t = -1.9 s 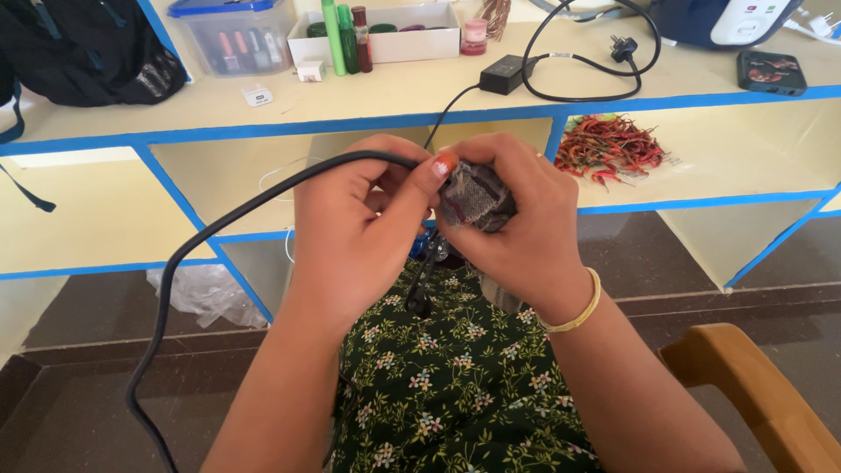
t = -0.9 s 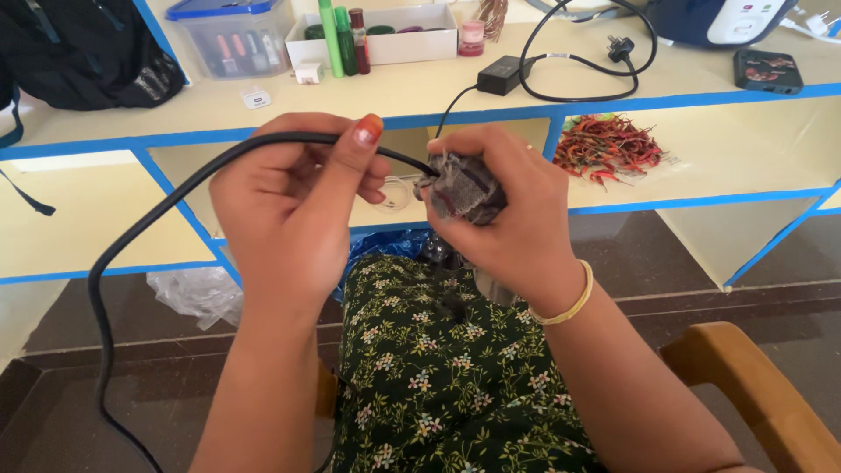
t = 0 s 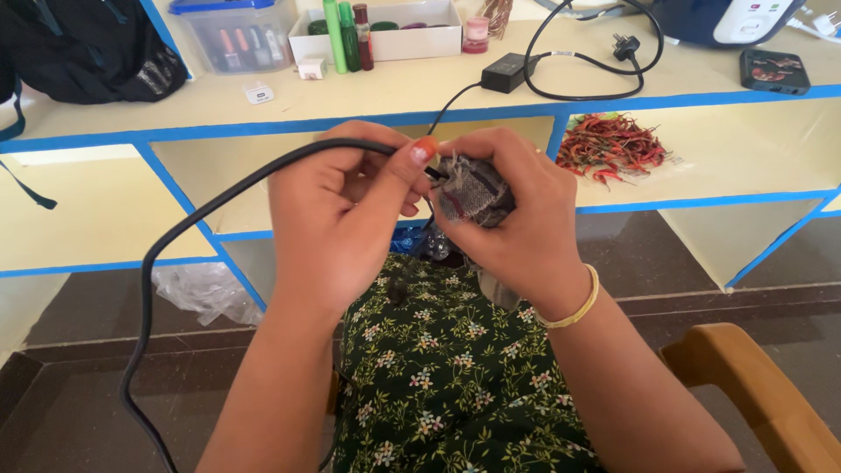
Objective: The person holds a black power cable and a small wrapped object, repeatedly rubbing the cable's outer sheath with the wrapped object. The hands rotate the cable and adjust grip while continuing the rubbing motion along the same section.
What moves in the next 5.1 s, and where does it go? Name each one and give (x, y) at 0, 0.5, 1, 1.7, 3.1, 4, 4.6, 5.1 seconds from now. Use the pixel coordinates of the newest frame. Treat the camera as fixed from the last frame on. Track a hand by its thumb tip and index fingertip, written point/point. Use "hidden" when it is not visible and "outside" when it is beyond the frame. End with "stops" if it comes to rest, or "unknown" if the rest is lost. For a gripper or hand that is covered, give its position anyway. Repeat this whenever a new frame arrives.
black power cable: (260, 173) (262, 180) (253, 174) (261, 177) (258, 177) (265, 184) (276, 192) (249, 187)

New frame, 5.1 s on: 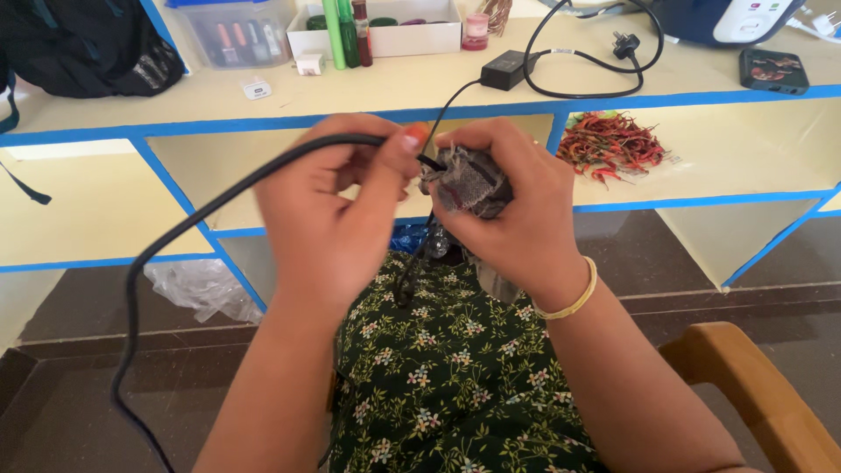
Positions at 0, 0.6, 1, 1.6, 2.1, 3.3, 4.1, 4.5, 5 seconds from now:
black power cable: (250, 179) (233, 169) (242, 166) (244, 169) (229, 166) (225, 167) (220, 159) (253, 160) (256, 158)
left hand: (411, 134)/(410, 140) (397, 128)/(396, 130) (406, 132)/(402, 134) (409, 135)/(406, 141) (393, 127)/(389, 127) (388, 130)/(388, 128) (380, 122)/(381, 124) (408, 138)/(411, 140) (411, 137)/(417, 138)

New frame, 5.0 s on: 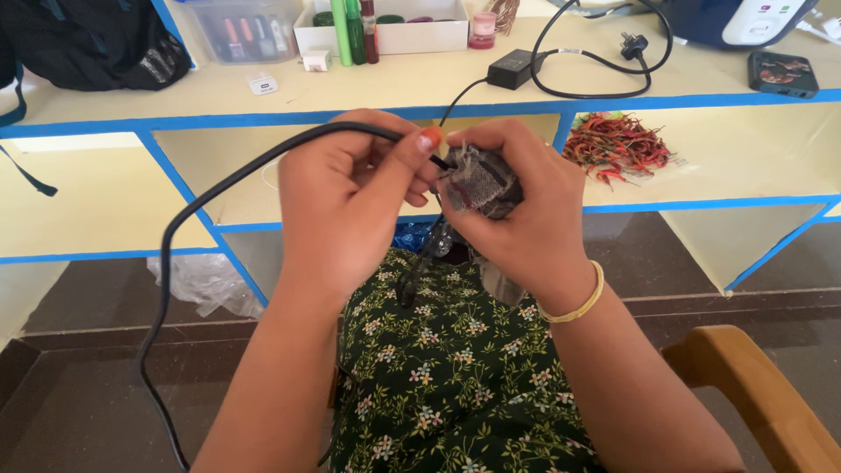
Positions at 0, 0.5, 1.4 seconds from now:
black power cable: (264, 158) (260, 158) (205, 147)
left hand: (419, 138)/(424, 139) (415, 135)/(420, 139) (370, 116)/(378, 114)

